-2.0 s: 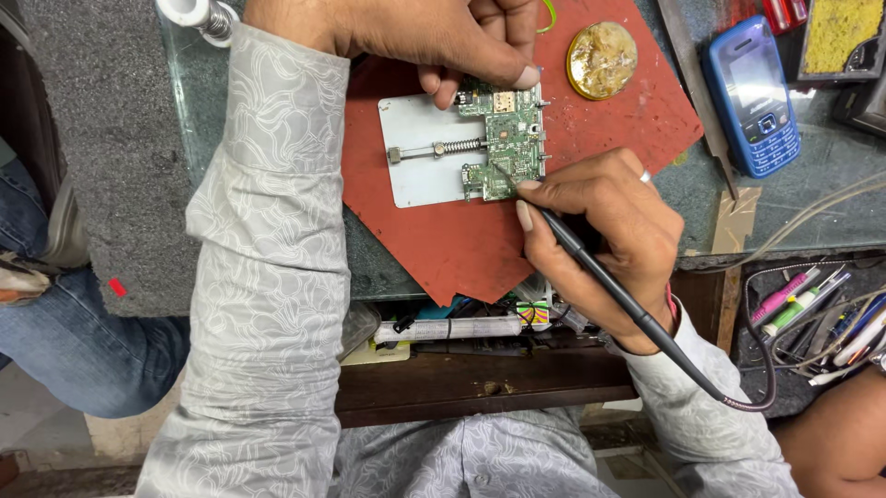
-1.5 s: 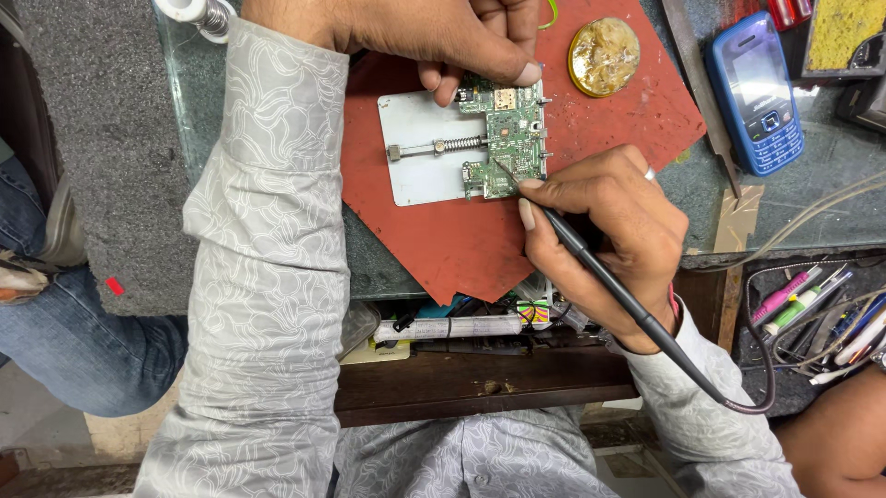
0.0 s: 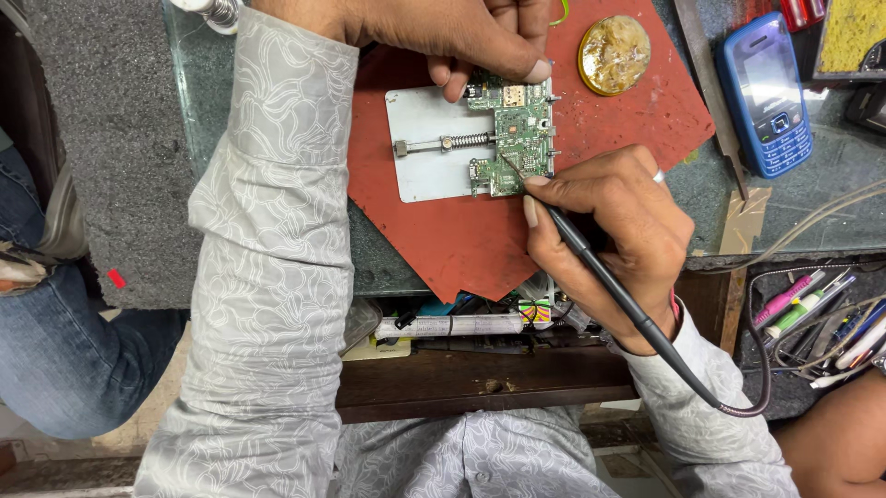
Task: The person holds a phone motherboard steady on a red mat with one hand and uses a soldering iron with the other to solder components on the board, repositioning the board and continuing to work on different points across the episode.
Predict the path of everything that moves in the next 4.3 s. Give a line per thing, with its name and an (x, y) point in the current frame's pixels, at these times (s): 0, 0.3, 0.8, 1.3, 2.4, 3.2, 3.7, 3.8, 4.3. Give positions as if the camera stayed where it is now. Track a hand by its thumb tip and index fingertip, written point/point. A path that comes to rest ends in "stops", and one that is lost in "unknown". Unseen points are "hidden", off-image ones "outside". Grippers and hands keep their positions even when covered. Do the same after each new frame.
black soldering iron: (604, 274) (604, 274) (608, 271) (606, 272) (655, 263) stops
right hand: (533, 204)/(550, 189) (534, 203)/(551, 189) (538, 201)/(557, 186) (537, 203)/(556, 188) (566, 179)/(584, 193) stops

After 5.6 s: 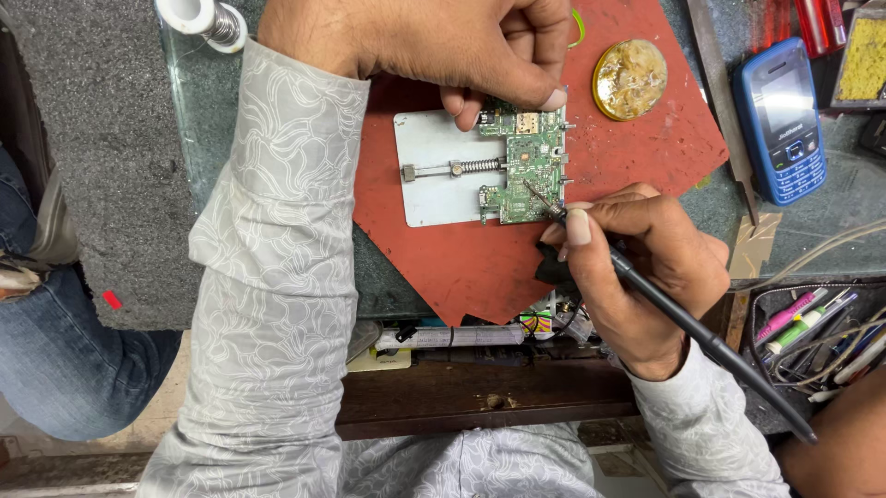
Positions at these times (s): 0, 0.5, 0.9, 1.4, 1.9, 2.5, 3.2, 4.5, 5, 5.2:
black soldering iron: (662, 300) (653, 301) (654, 302) (651, 302) (649, 302) (647, 304) (645, 306) (730, 225) (742, 238) (685, 299)
right hand: (574, 214)/(592, 222) (567, 220)/(583, 226) (567, 220)/(585, 225) (561, 217)/(581, 222) (559, 220)/(580, 221) (556, 222)/(576, 221) (556, 222)/(575, 222) (651, 142)/(650, 134) (664, 146)/(668, 151) (597, 212)/(614, 213)

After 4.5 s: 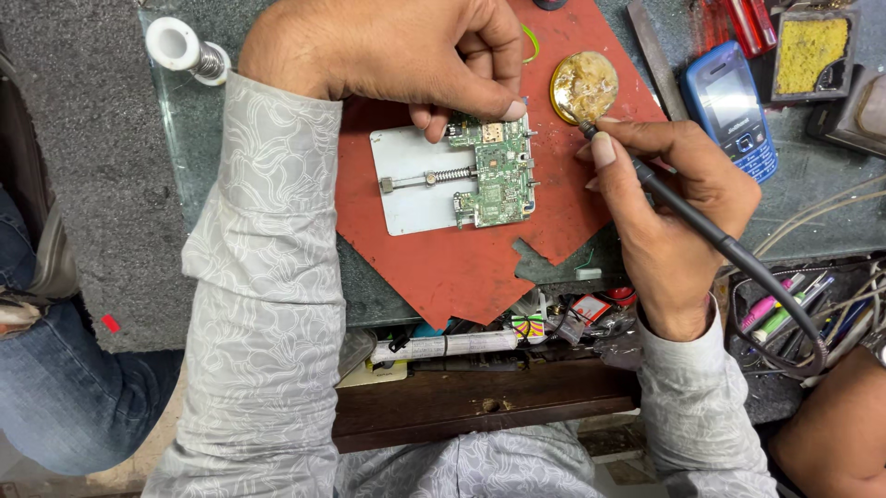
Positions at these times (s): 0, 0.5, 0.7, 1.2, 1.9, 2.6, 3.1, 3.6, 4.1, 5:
black soldering iron: (689, 214) (698, 224) (652, 285) (629, 285) stops
right hand: (611, 143)/(610, 136) (620, 146)/(625, 150) (566, 210)/(581, 210) (540, 222)/(554, 212) stops

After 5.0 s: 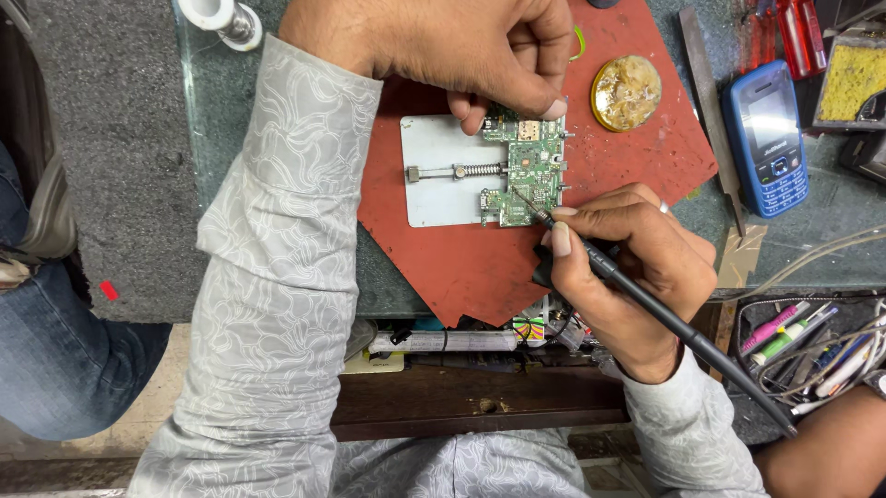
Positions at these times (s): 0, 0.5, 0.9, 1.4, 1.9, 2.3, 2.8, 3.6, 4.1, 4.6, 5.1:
black soldering iron: (642, 296) (644, 299) (680, 299) (699, 264) (664, 257) (662, 272) (631, 289) (621, 295) (622, 293) (629, 296) (629, 294)
left hand: (547, 102)/(540, 100) (545, 103)/(536, 101) (553, 108)/(531, 105) (541, 112)/(522, 109) (544, 99)/(522, 102) (541, 93)/(519, 95) (540, 105)/(517, 99) stops
right hand: (558, 227)/(575, 220) (558, 225)/(578, 222) (606, 216)/(619, 216) (621, 166)/(636, 148) (610, 171)/(621, 153) (581, 213)/(596, 193) (547, 226)/(570, 210) stops

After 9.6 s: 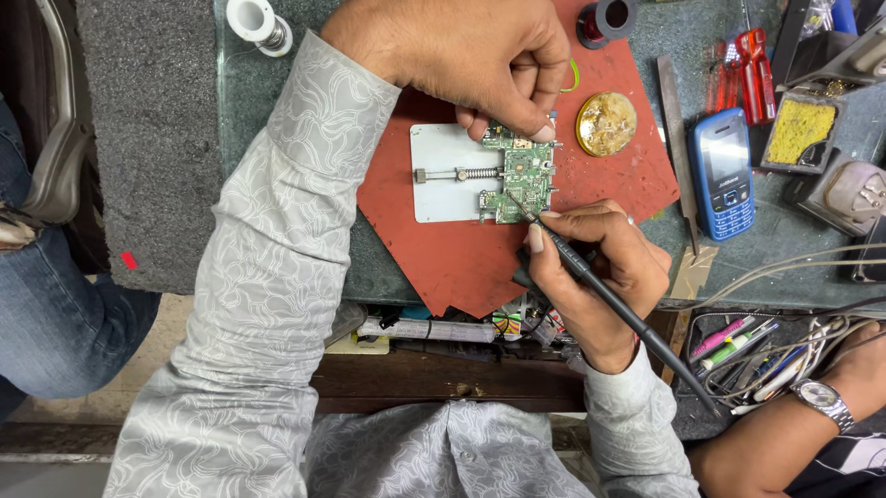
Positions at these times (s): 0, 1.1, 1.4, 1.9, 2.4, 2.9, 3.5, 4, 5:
black soldering iron: (605, 293) (631, 300) (698, 257) (677, 261) (671, 258) (606, 300) (600, 294) (622, 297) (606, 298)
right hand: (535, 231)/(556, 224) (559, 226)/(577, 223) (648, 180)/(657, 177) (615, 182)/(623, 170) (611, 183)/(619, 169) (550, 242)/(561, 229) (542, 238)/(553, 225) (566, 237)/(566, 228) (542, 236)/(546, 216)

